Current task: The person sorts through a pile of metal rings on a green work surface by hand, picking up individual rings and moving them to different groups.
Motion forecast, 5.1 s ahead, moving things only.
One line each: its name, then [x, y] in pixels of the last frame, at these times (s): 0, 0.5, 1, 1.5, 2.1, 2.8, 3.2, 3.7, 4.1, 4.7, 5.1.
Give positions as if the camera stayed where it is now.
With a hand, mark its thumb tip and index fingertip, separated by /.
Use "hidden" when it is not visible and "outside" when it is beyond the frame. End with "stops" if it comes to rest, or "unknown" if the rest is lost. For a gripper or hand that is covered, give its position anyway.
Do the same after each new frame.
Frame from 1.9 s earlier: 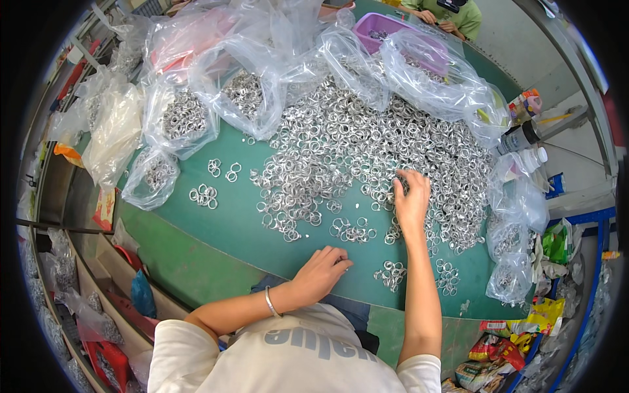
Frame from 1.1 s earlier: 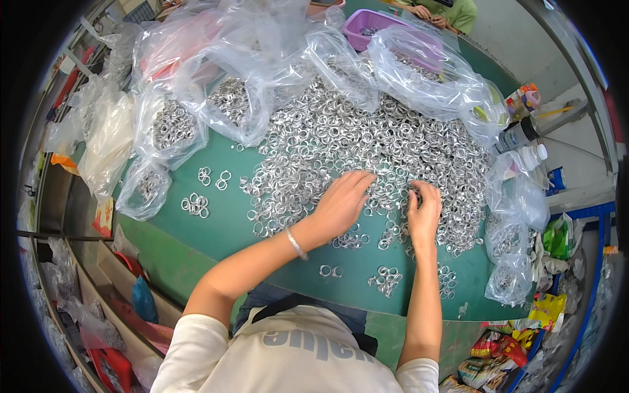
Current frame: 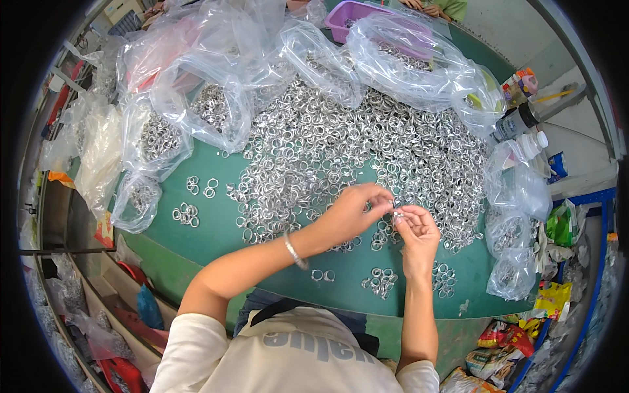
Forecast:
silver metal ring: [390, 203] [375, 219] hidden hidden hidden hidden hidden hidden hidden hidden hidden
silver metal ring: [398, 214] [397, 215] [388, 225] [399, 229] hidden hidden hidden hidden hidden hidden hidden
silver metal ring: hidden hidden hidden hidden hidden [359, 193] [355, 210] [331, 274] hidden hidden hidden
left hand: [387, 211]/[389, 198] [370, 227]/[379, 218] [418, 45]/[417, 42] [336, 201]/[343, 195] [370, 185]/[372, 182] [359, 190]/[363, 186] [350, 210]/[359, 212] [329, 270]/[338, 265] [332, 286]/[341, 272] [289, 230]/[288, 208] [291, 202]/[296, 186]
right hand: [397, 217]/[400, 207] [394, 228]/[401, 215] [391, 226]/[388, 220] [400, 232]/[399, 227] [394, 205]/[396, 198] [397, 214]/[399, 207] [388, 201]/[391, 195] [391, 207]/[391, 205] [345, 223]/[346, 205] [340, 204]/[338, 184] [340, 187]/[340, 177]

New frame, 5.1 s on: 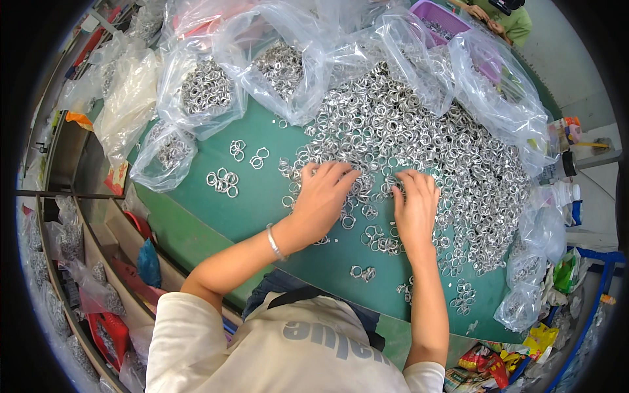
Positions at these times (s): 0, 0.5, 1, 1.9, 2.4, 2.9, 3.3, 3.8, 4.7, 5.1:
left hand: [346, 192]/[357, 177] [347, 191]/[357, 184] [360, 256]/[374, 237] [358, 285]/[375, 273] [356, 287]/[377, 266] [313, 242]/[319, 220] [362, 239]/[378, 229] [319, 242]/[318, 219] [346, 271]/[370, 261] [295, 216]/[295, 197]
right hand: [396, 187]/[399, 178] [385, 237]/[389, 230] [402, 263]/[405, 250] [437, 257]/[443, 253] [440, 271]/[450, 263] [454, 260]/[461, 254] [421, 241]/[428, 229] [360, 243]/[359, 223] [378, 232]/[379, 214] [374, 227]/[378, 207]

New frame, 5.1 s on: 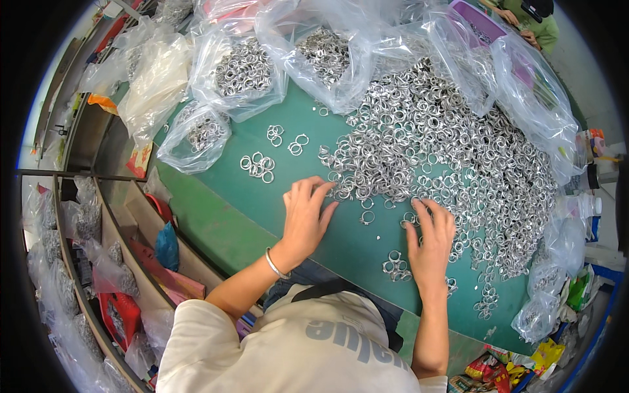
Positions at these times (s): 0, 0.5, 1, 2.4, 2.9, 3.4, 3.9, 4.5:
left hand: [330, 206]/[332, 187] [326, 211]/[327, 194] [387, 265]/[399, 251] [340, 191]/[352, 170] [333, 196]/[337, 175] [336, 186]/[340, 173] [359, 245]/[364, 220] [352, 253]/[356, 240]
right hand: [410, 224]/[415, 203] [401, 205]/[402, 187] [415, 257]/[413, 243] [373, 192]/[376, 168] [404, 195]/[408, 181] [394, 187]/[398, 183] [368, 242]/[371, 240] [370, 204]/[375, 201]

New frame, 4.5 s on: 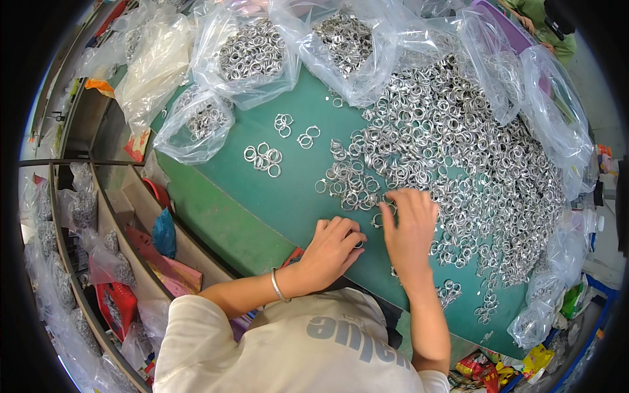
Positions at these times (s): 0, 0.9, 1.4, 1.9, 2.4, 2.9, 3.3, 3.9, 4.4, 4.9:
thin silver metal ring: hidden [379, 218] [375, 223] [371, 224] [381, 230] [379, 232] [373, 227] [411, 250] hidden hidden
silver metal ring: hidden hidden hidden [412, 210] [419, 228] [397, 239] [411, 225] [434, 248] hidden hidden
left hand: [359, 253]/[365, 240] [363, 241]/[374, 219] [367, 236]/[373, 224] [365, 232]/[374, 219] [373, 239]/[380, 234] [372, 241]/[385, 221] [367, 238]/[380, 221] [400, 256]/[419, 242] [424, 279]/[446, 271] [446, 309]/[464, 289]
right hand: [382, 204]/[387, 201] [415, 243]/[416, 234] [412, 216]/[416, 208] [415, 217]/[419, 211] [423, 232]/[427, 229] [403, 239]/[405, 236] [419, 228]/[420, 229] [437, 263]/[442, 254] [464, 300]/[467, 291] [445, 308]/[453, 302]

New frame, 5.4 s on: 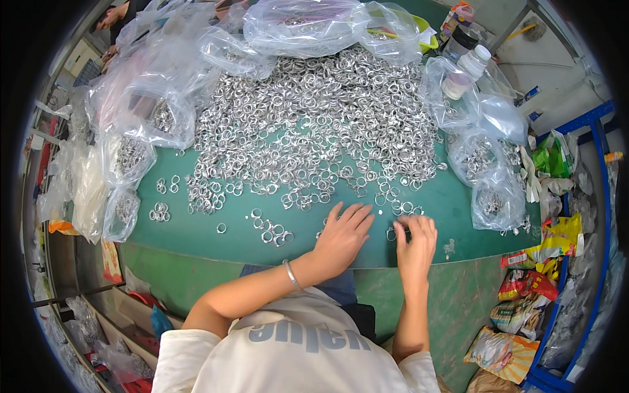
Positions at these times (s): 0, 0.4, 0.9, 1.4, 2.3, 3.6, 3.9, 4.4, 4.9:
left hand: [364, 237]/[373, 215] [353, 218]/[359, 198] [341, 203]/[347, 189] [348, 196]/[364, 177] [376, 182]/[382, 179] [392, 217]/[405, 201] [386, 234]/[404, 219] [392, 224]/[407, 210] [401, 214]/[407, 207]
right hand: [396, 224]/[402, 218] [397, 200]/[402, 191] [401, 197]/[409, 189] [396, 187]/[398, 184] [416, 186]/[419, 183] [425, 211]/[429, 200] [413, 223]/[415, 214] [421, 220]/[422, 209] [416, 226]/[420, 214]

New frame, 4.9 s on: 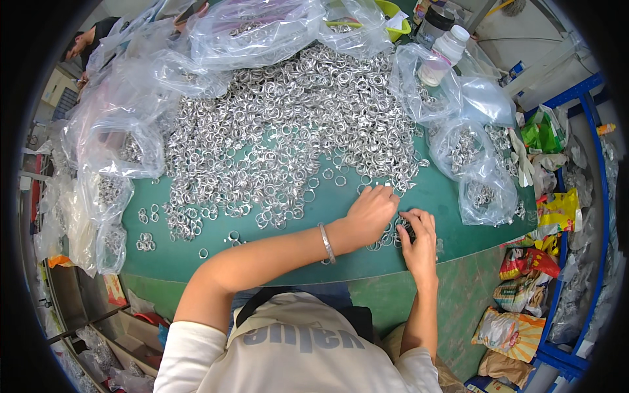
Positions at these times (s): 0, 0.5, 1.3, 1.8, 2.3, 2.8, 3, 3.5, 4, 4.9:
left hand: [383, 216]/[389, 208] [378, 216]/[382, 211] [318, 164]/[328, 149] [342, 170]/[343, 164] [374, 221]/[382, 212] [370, 217]/[385, 205] [390, 200]/[409, 192] [352, 180]/[367, 174] [324, 176]/[338, 162] [303, 257]/[313, 235]
right hand: [400, 228]/[403, 215] [399, 227]/[403, 214] [388, 209]/[391, 209] [409, 176]/[412, 175] [415, 204]/[416, 200] [424, 200]/[426, 198] [417, 205]/[419, 202] [426, 199]/[428, 192] [392, 196]/[397, 182] [335, 243]/[332, 226]

